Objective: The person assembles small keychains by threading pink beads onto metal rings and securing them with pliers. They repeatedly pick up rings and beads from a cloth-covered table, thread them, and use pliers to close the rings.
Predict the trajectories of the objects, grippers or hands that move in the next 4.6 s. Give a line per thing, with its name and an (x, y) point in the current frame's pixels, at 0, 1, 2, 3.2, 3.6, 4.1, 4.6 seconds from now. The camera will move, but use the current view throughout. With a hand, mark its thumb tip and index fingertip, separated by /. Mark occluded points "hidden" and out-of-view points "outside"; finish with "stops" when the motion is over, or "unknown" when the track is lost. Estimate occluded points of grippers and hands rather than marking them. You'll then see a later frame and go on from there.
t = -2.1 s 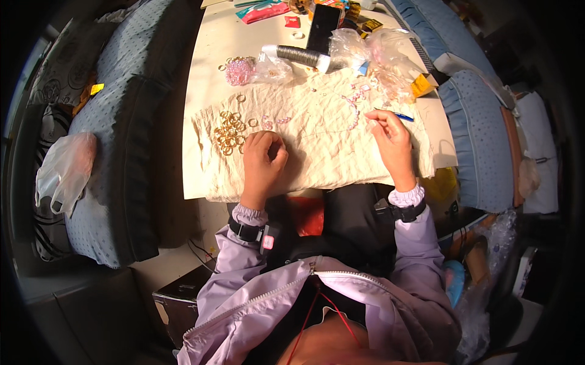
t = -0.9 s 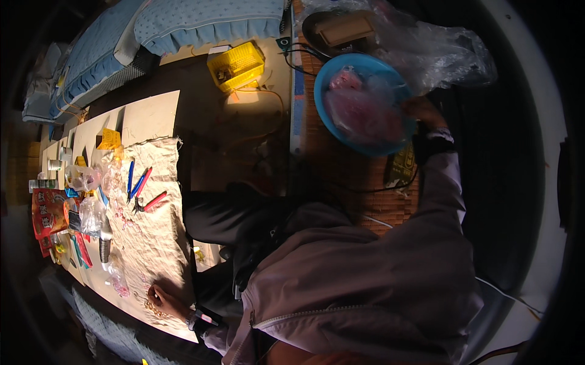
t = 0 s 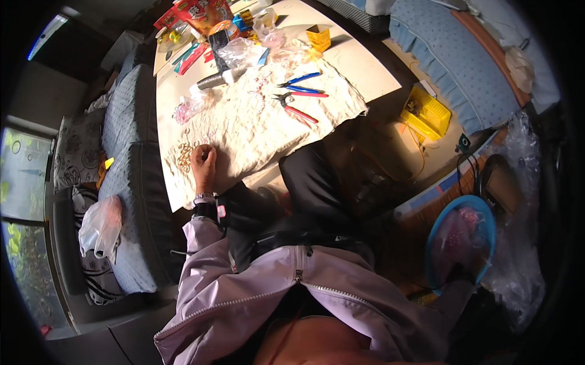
left hand: (212, 149)/(212, 149) (227, 142)/(226, 140) (232, 149)/(227, 144) (220, 149)/(221, 149) (211, 145)/(212, 145) (208, 144)/(209, 144) (212, 148)/(211, 147)
right hand: (473, 246)/(481, 242) (495, 262)/(496, 268) (212, 100)/(222, 117) (445, 112)/(444, 126) (502, 255)/(499, 258) (483, 261)/(481, 267) (480, 260)/(478, 264)

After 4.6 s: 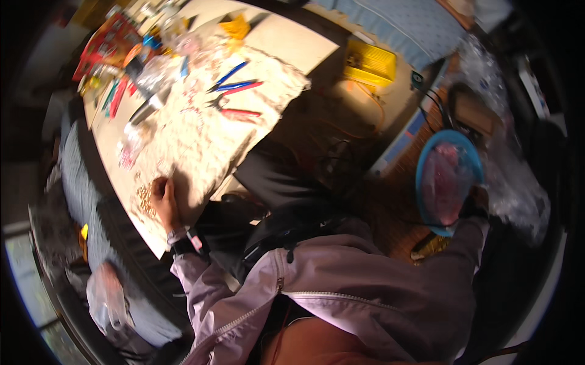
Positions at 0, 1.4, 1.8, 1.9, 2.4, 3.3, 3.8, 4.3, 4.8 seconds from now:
thin beading wire: hidden hidden (162, 160) (161, 164) (158, 164) (177, 159) (186, 168) (184, 171) (179, 170)
left hand: (168, 179)/(167, 179) (185, 183)/(183, 182) (186, 183)/(183, 182) (187, 183)/(183, 182) (185, 183)/(181, 182) (187, 184)/(179, 177) (186, 187)/(181, 178) stops
right hand: (471, 185)/(471, 189) (403, 90)/(394, 85) (161, 147)/(159, 148) (160, 154)/(158, 156) (152, 158)/(153, 164) (181, 159)/(177, 153) (190, 161)/(185, 158) (190, 167)/(184, 162) (184, 165)/(179, 159)

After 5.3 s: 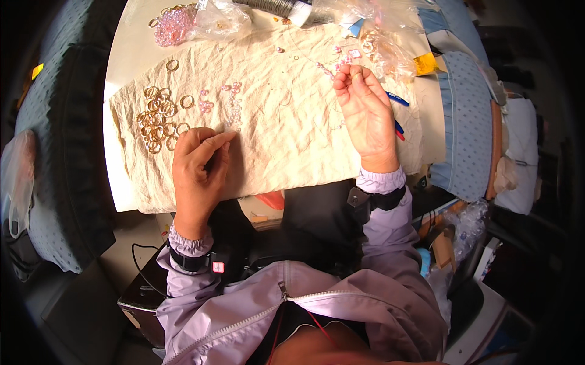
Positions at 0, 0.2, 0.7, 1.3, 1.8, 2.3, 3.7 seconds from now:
thin beading wire: (346, 71) (345, 72) (248, 97) (249, 93) (246, 92) (246, 92) (250, 92)
left hand: (224, 147)/(229, 134) (225, 146)/(230, 134) (213, 127)/(217, 113) (219, 105)/(224, 94) (222, 101)/(226, 90) stops
right hand: (361, 74)/(350, 68) (353, 76)/(345, 71) (258, 99)/(265, 92) (258, 96)/(265, 89) (257, 94)/(261, 87) (257, 94)/(262, 88) (257, 94)/(266, 89)

